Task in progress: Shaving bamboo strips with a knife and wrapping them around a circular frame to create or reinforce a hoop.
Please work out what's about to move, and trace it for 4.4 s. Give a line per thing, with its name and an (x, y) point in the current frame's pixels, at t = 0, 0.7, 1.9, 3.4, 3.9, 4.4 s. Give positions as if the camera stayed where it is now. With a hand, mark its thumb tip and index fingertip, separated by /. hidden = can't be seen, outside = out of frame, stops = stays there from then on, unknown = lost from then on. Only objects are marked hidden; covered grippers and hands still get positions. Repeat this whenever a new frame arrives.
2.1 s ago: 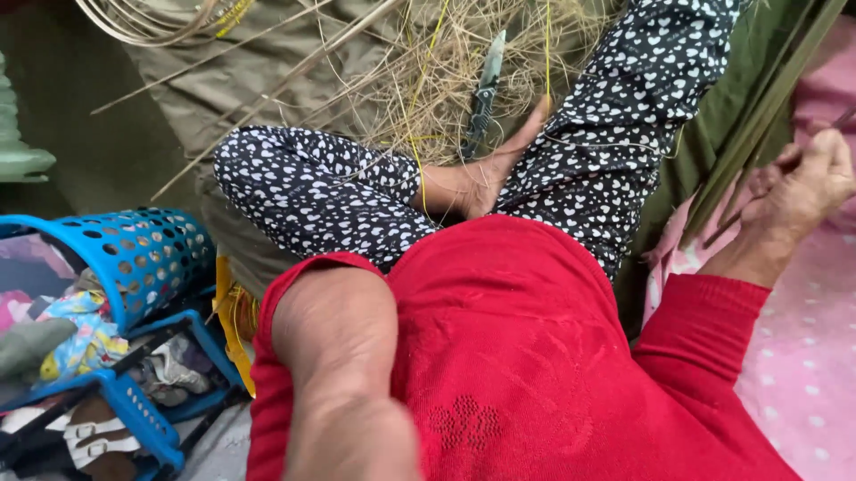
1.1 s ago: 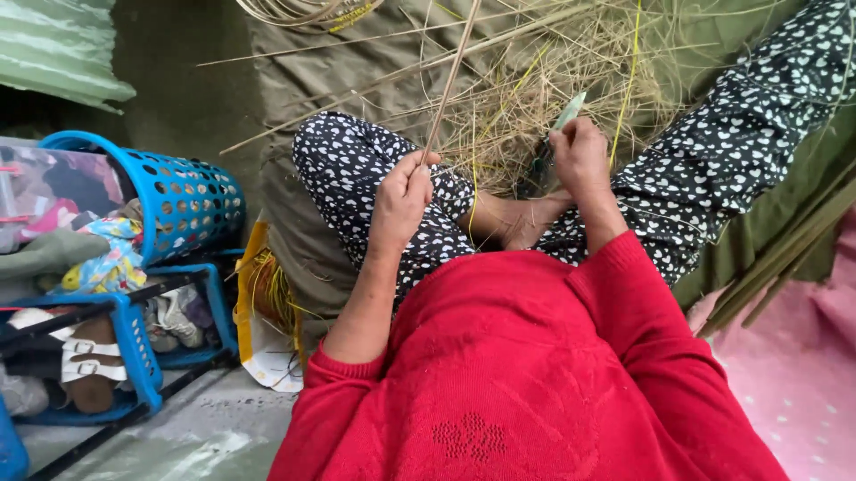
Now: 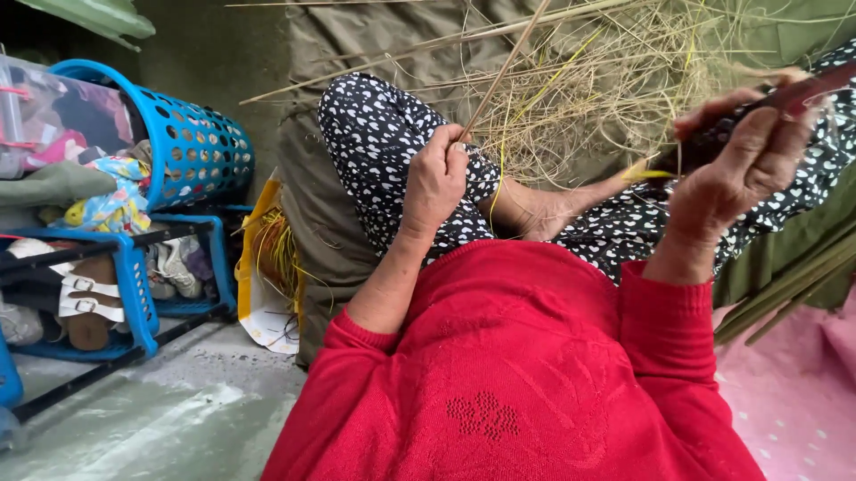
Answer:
knife with dark handle: (749, 120) (792, 141) (597, 167) (606, 158) stops
thin bamboo strip: (503, 71) (502, 72) (629, 108) (643, 95) stops
yellow string: (675, 134) (686, 169) stops
left hand: (459, 150)/(466, 139) (458, 150)/(469, 135) outside outside outside outside
right hand: (761, 104)/(789, 69) (833, 143)/(808, 113) (593, 131)/(588, 131) (603, 119)/(598, 117) stops

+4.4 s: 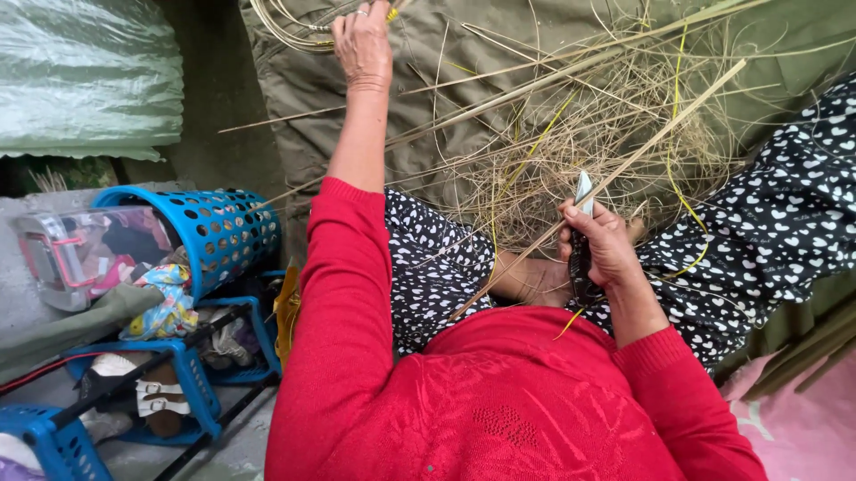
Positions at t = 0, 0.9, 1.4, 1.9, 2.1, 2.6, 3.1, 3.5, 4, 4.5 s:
knife with dark handle: (580, 238) (572, 292) (560, 327) (546, 341) (552, 336) (582, 309) (583, 310) (543, 334) (563, 306) (578, 295)
thin bamboo strip: (599, 188) (527, 205) (587, 245) (584, 237) (592, 246) (541, 291) (502, 244) (565, 245) (572, 257) (536, 284)
left hand: (379, 19)/(383, 8) (469, 290)/(478, 290) (471, 341)/(489, 320) (502, 315)/(511, 315) (500, 326)/(509, 328) (461, 366)/(469, 368) (449, 342)/(459, 326) (506, 314)/(512, 312) (496, 336)/(502, 324) (468, 363)/(477, 353)
right hand: (569, 211)/(564, 206) (584, 254)/(574, 245) (553, 288)/(537, 263) (530, 310)/(515, 298) (538, 311)/(522, 297) (569, 275)/(562, 275) (576, 266)/(554, 248) (523, 305)/(507, 291) (554, 277)/(549, 280) (566, 264)/(555, 264)

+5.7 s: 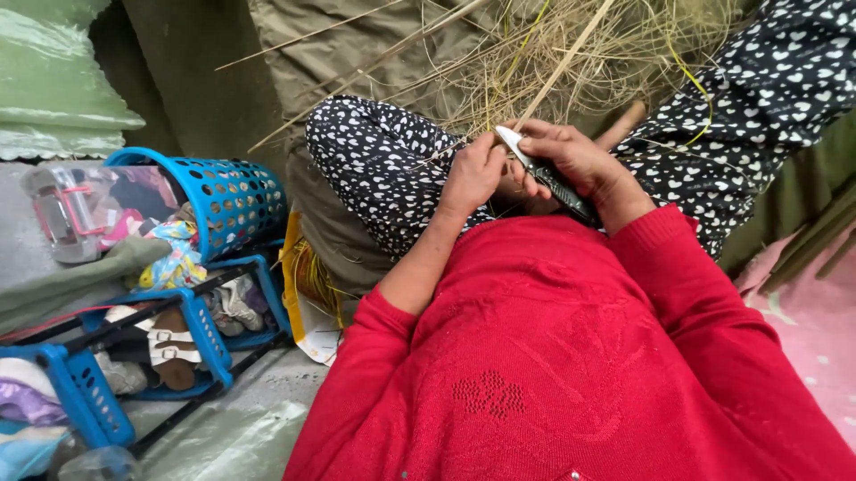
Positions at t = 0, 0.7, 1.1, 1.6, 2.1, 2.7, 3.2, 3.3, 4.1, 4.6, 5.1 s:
knife with dark handle: (543, 174) (559, 153) (611, 109) (533, 176) (563, 149) (594, 124) (545, 166) (549, 159) (663, 88) (545, 157) (571, 129)
thin bamboo strip: (552, 77) (543, 112) (493, 152) (543, 78) (544, 108) (485, 103) (546, 92) (550, 92) (387, 140) (387, 127) (524, 116)
left hand: (512, 148)/(509, 154) (478, 195)/(483, 194) (427, 233)/(433, 237) (490, 158)/(499, 158) (478, 201)/(486, 204) (429, 206)/(440, 193) (475, 187)/(480, 165) (471, 193)/(477, 170) (367, 203)/(374, 188) (416, 102)/(407, 106) (524, 180)/(533, 161)
right hand: (526, 141)/(506, 123) (544, 122)/(539, 127) (606, 56)/(606, 59) (517, 154)/(498, 146) (548, 118)/(534, 118) (584, 78)/(567, 69) (525, 132)/(524, 139) (531, 127)/(530, 137) (681, 19)/(670, 21) (532, 130)/(505, 103) (559, 87)/(547, 87)

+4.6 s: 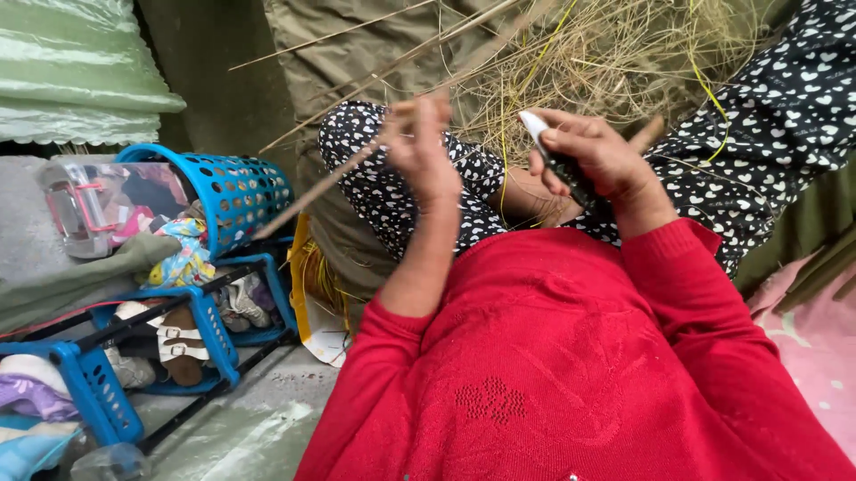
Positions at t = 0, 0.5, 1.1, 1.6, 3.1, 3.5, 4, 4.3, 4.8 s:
knife with dark handle: (559, 162) (586, 135) (549, 166) (592, 124) (590, 122) (681, 78) (537, 175) (569, 143) (621, 91)
thin bamboo strip: (401, 127) (539, 120) (562, 80) (565, 95) (545, 109) (493, 112) (538, 92) (542, 108) (514, 143)
left hand: (431, 102)/(422, 106) (537, 184)/(546, 166) (505, 155)/(508, 155) (489, 186)/(499, 189) (456, 216)/(460, 212) (418, 229)/(428, 225) (476, 190)/(485, 175) (463, 213)/(473, 197) (428, 239)/(438, 225)
right hand: (547, 134)/(520, 106) (576, 92)/(563, 91) (532, 142)/(518, 142) (576, 89)/(569, 93) (576, 78)/(560, 80) (695, 10)/(698, 20) (518, 151)/(509, 152) (555, 115)/(545, 120) (611, 32)/(595, 24)

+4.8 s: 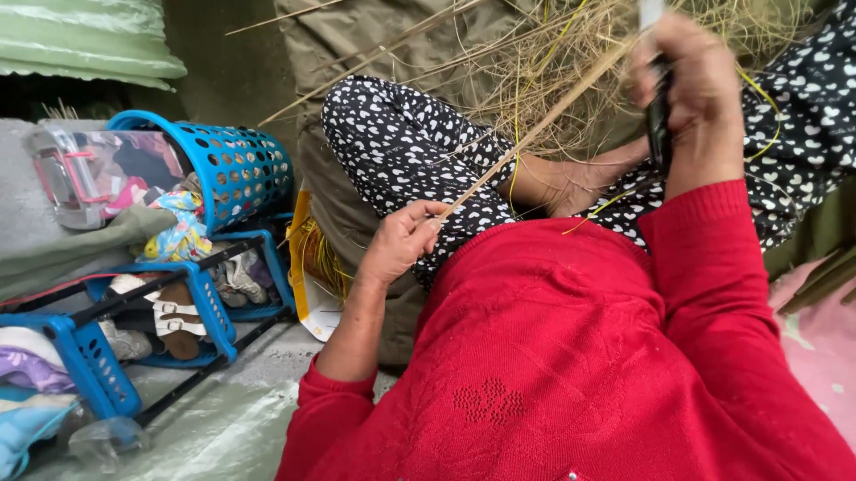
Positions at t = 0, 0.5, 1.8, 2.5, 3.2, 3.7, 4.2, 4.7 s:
knife with dark handle: (657, 83) (539, 185) (688, 90) (588, 137) (684, 88) (585, 140) (635, 115) (576, 155)
thin bamboo strip: (535, 132) (562, 86) (508, 93) (566, 98) (175, 187) (521, 128) (622, 72) (600, 64)
left hand: (436, 227)/(448, 213) (497, 169)/(503, 161) (432, 210)/(444, 204) (465, 208)/(478, 202) (271, 183)/(277, 180) (551, 109)/(542, 110) (513, 158)/(524, 156) (529, 149)/(533, 156)
right hand: (653, 17)/(637, 7) (517, 158)/(501, 142) (689, 21)/(685, 18) (578, 102)/(573, 111) (709, 25)/(695, 10) (582, 92)/(569, 80) (637, 59)/(623, 56) (563, 126)/(551, 130)

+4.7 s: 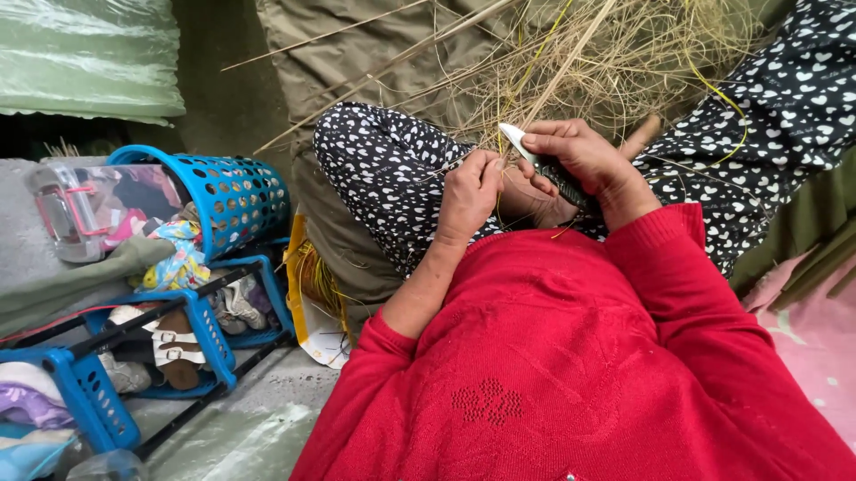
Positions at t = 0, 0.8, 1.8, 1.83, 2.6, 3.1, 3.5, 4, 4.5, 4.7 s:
knife with dark handle: (543, 164) (528, 183) (560, 138) (562, 137) (535, 178) (582, 129) (529, 190) (558, 146) (560, 153) (534, 182)
thin bamboo strip: (555, 80) (545, 84) (544, 103) (542, 107) (536, 100) (525, 141) (541, 103) (532, 120) (520, 130) (524, 121)
left hand: (499, 162)/(504, 169) (483, 175)/(484, 177) (468, 207)/(471, 212) (467, 209)/(470, 214) (477, 196)/(484, 179) (452, 235)/(460, 224) (470, 207)/(477, 190) (459, 220)/(466, 201) (452, 227)/(462, 214) (454, 223)/(466, 211)
right hand: (528, 138)/(518, 143) (506, 159)/(503, 163) (547, 110)/(541, 119) (548, 109)/(542, 118) (516, 157)/(497, 159) (567, 100)/(556, 105) (509, 165)/(512, 173) (544, 115)/(542, 125) (548, 124)/(541, 129) (515, 161)/(504, 165)

